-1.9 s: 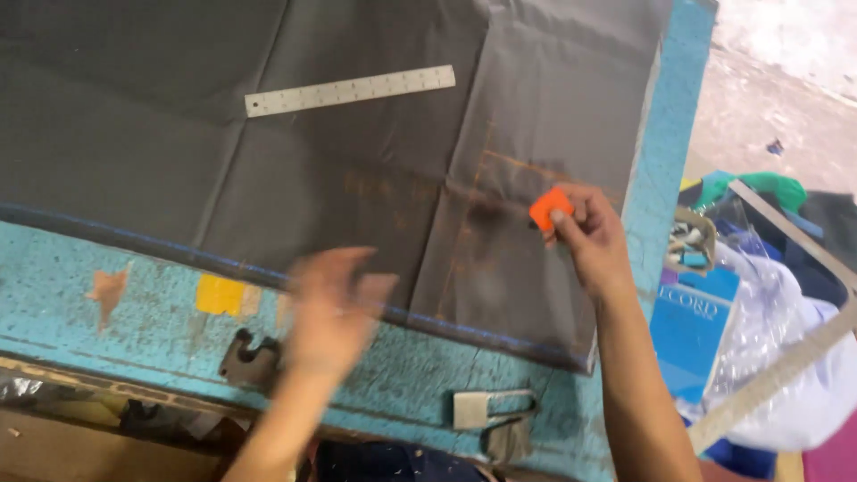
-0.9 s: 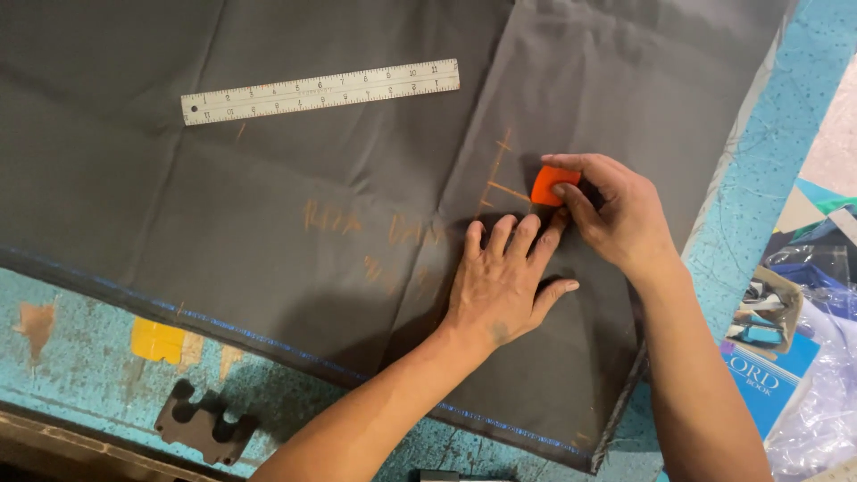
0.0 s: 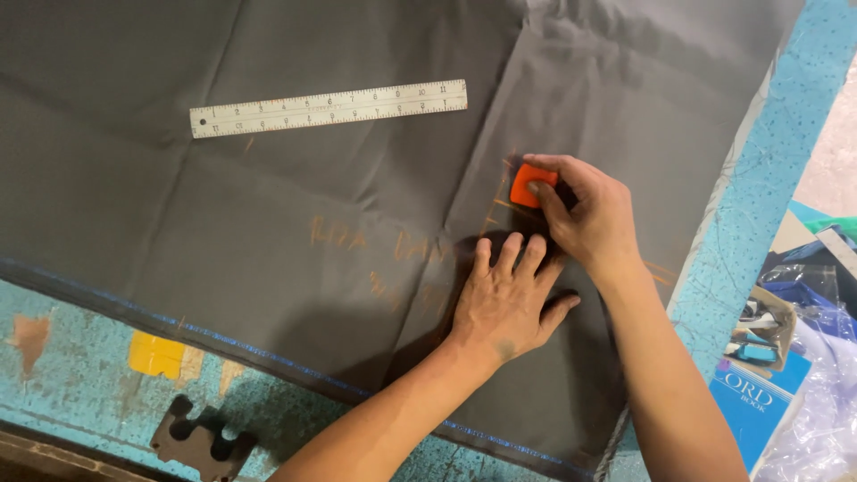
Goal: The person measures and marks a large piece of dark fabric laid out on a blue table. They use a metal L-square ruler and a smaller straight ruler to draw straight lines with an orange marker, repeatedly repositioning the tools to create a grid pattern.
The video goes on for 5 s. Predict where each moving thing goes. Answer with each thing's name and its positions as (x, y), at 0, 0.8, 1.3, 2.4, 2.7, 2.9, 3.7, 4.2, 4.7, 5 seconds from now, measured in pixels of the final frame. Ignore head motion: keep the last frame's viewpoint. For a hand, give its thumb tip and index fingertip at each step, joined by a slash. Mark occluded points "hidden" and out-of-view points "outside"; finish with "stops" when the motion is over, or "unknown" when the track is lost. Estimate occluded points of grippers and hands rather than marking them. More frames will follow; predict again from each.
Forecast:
short straight metal ruler: (328, 108) (328, 108) (328, 108) (328, 108) (326, 118) (337, 132) (541, 218) (568, 216) (591, 262) (618, 341)
orange tailor's chalk: (533, 186) (554, 205) (543, 196) (751, 282) (775, 398) (754, 419) (704, 348) (683, 284) (693, 404) outside
left hand: (572, 301)/(556, 262) (572, 301)/(555, 260) (570, 301)/(554, 261) (451, 190)/(456, 163) (376, 134)/(370, 117) (391, 134)/(392, 122) (592, 236)/(603, 234) (621, 231)/(636, 224) (646, 258)/(663, 248) (633, 315)/(665, 241)
right hand: (532, 183)/(528, 166) (549, 204)/(544, 188) (541, 192)/(532, 177) (746, 290)/(759, 265) (777, 408)/(778, 388) (752, 427)/(761, 402) (692, 354)/(727, 330) (673, 289)/(702, 266) (699, 406)/(703, 381) outside/(676, 455)

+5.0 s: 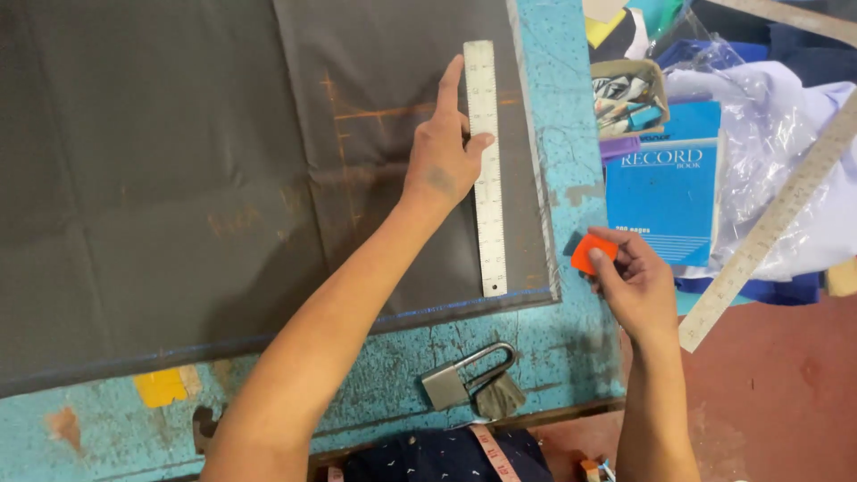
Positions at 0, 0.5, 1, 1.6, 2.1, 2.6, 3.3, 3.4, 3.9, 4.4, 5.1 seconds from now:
short straight metal ruler: (486, 169) (487, 193) (492, 188) (494, 192) (492, 189) (490, 189) (501, 195) stops
orange tailor's chalk: (593, 256) (597, 277) (584, 260) (538, 209) (518, 176) (523, 212) (558, 229) (545, 192) (520, 103) (518, 105) (539, 231)
left hand: (484, 139)/(460, 61) (495, 218)/(476, 130) (502, 220)/(483, 130) (507, 218)/(485, 127) (502, 217)/(483, 128) (501, 215)/(482, 129) (513, 221)/(495, 131) stops
right hand: (596, 250)/(591, 233) (593, 289)/(601, 252) (577, 278)/(592, 241) (534, 223)/(541, 187) (512, 181)/(510, 155) (515, 224)/(525, 208) (553, 239)/(570, 206) (541, 204)/(556, 168) (520, 116)/(518, 86) (518, 116)/(518, 87) (560, 316)/(556, 316)

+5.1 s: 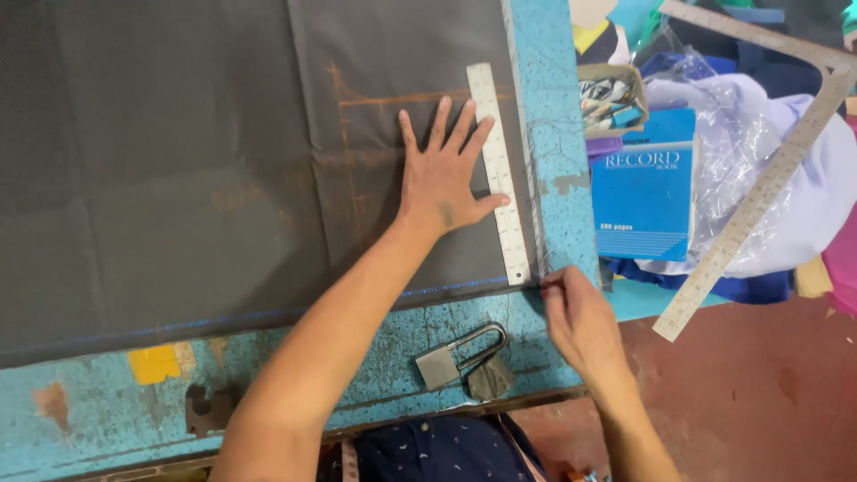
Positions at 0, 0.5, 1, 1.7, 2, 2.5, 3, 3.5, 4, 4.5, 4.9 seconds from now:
short straight metal ruler: (498, 174) (496, 176) (396, 255) (412, 266) (408, 268) (408, 268) (409, 266) (411, 266) (488, 227) (527, 194) (530, 254)
orange tailor's chalk: (532, 208) (543, 285) (558, 340) (441, 304) (404, 287) (439, 289) (493, 316) (487, 273) (488, 272) (507, 340) hidden
left hand: (510, 201)/(493, 117) (499, 228)/(485, 222) (347, 273)/(357, 264) (365, 275)/(376, 262) (365, 275)/(374, 263) (366, 275)/(376, 264) (366, 277)/(376, 264) (367, 275)/(376, 263) (459, 259)/(450, 227) (476, 265)/(479, 242) (447, 385)/(450, 338)
right hand: (550, 290)/(547, 291) (516, 285)/(528, 288) (548, 344)/(548, 319) (437, 311)/(441, 277) (402, 291)/(405, 266) (439, 295)/(442, 272) (490, 320)/(492, 293) (486, 281)/(493, 255) (482, 277)/(487, 262) (500, 326)/(493, 323) (528, 368)/(546, 389)

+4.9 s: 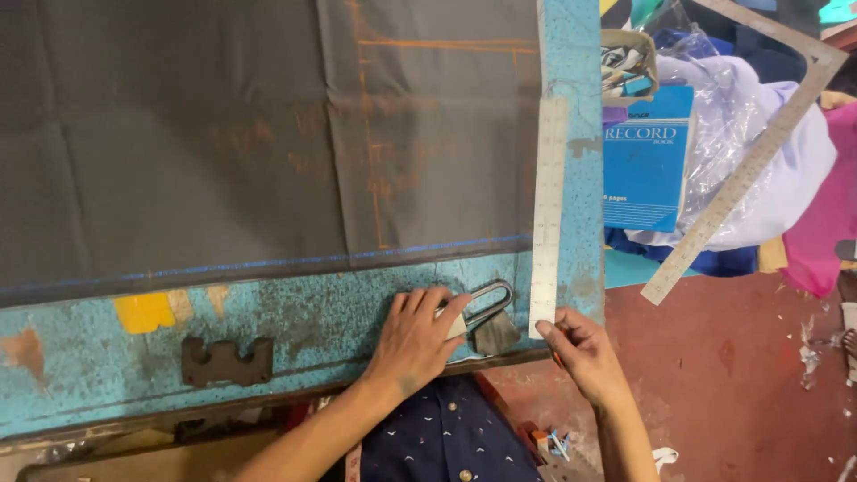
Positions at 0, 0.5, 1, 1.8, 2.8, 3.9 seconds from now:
short straight metal ruler: (548, 217) (534, 247) (533, 241) (532, 232) (532, 235) (533, 241)
long-shackle metal padlock: (469, 312) (394, 343) stops
left hand: (461, 342)/(467, 296) (512, 262)/(500, 212) (535, 202)/(542, 159) (536, 198)/(538, 153) (531, 200)/(532, 154) (530, 208)/(533, 159)
right hand: (541, 326)/(557, 345) (553, 331)/(576, 355) (548, 324)/(573, 344) (545, 322)/(572, 338) (550, 117)/(552, 98) (549, 115)/(550, 96)

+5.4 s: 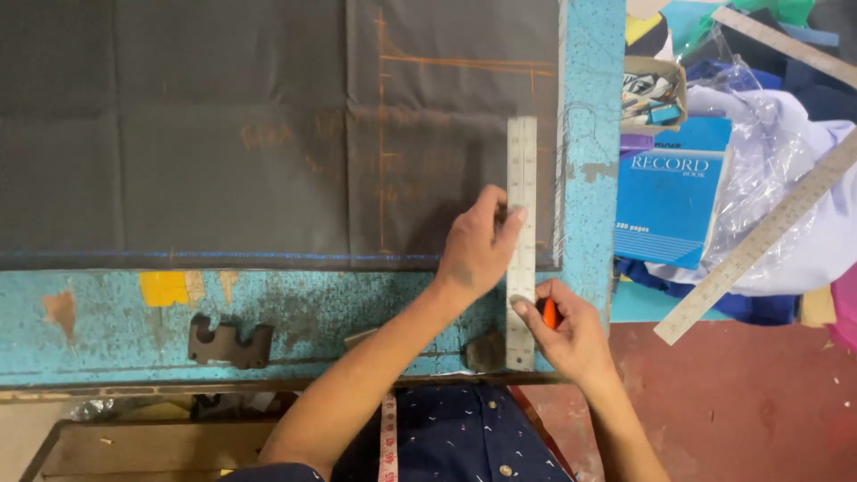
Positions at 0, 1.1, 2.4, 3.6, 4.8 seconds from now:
short straight metal ruler: (521, 244) (419, 138) (484, 191) (485, 196) (475, 197)
orange tailor's chalk: (549, 313) (528, 145) (564, 239) (514, 197) (549, 289)
left hand: (523, 214)/(507, 210) (454, 129)/(470, 126) (484, 212)/(493, 144) (485, 219)/(497, 150) (482, 217)/(453, 194)
right hand: (521, 309)/(531, 308) (523, 146)/(541, 129) (564, 241)/(572, 220) (512, 203)/(514, 179) (554, 288)/(556, 270)

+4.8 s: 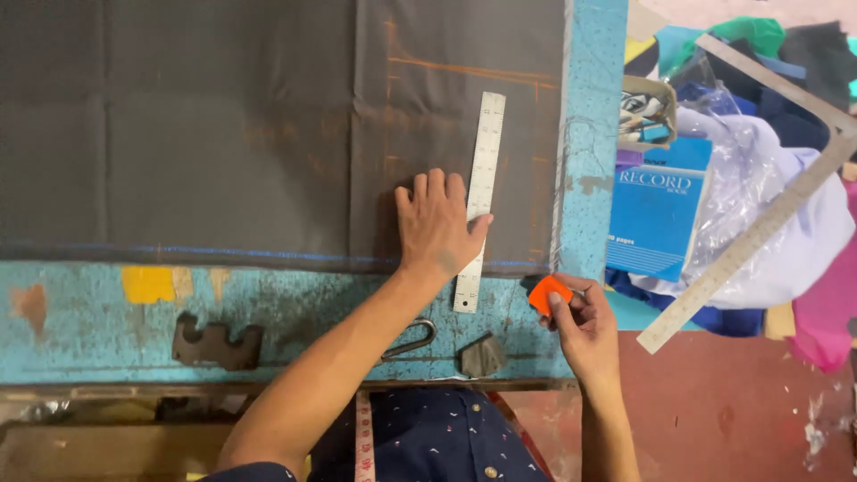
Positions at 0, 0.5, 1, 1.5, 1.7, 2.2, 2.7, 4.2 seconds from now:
short straight metal ruler: (479, 202) (470, 199) (476, 172) stops
orange tailor's chalk: (549, 296) (585, 282) (589, 266) (598, 181) (586, 150) (553, 141) (545, 146) hidden
left hand: (485, 223)/(458, 198) (470, 197)/(472, 189) (518, 196)/(507, 166) (544, 210)/(528, 171) (544, 211)/(529, 170) (544, 211)/(527, 170) (542, 211)/(528, 169) (519, 197)/(517, 168)
right hand: (555, 294)/(556, 277) (593, 282)/(582, 264) (595, 267)/(583, 251) (599, 189)/(602, 162) (585, 157)/(589, 130) (557, 148)/(547, 132) (549, 151)/(538, 140) (649, 198)/(628, 195)

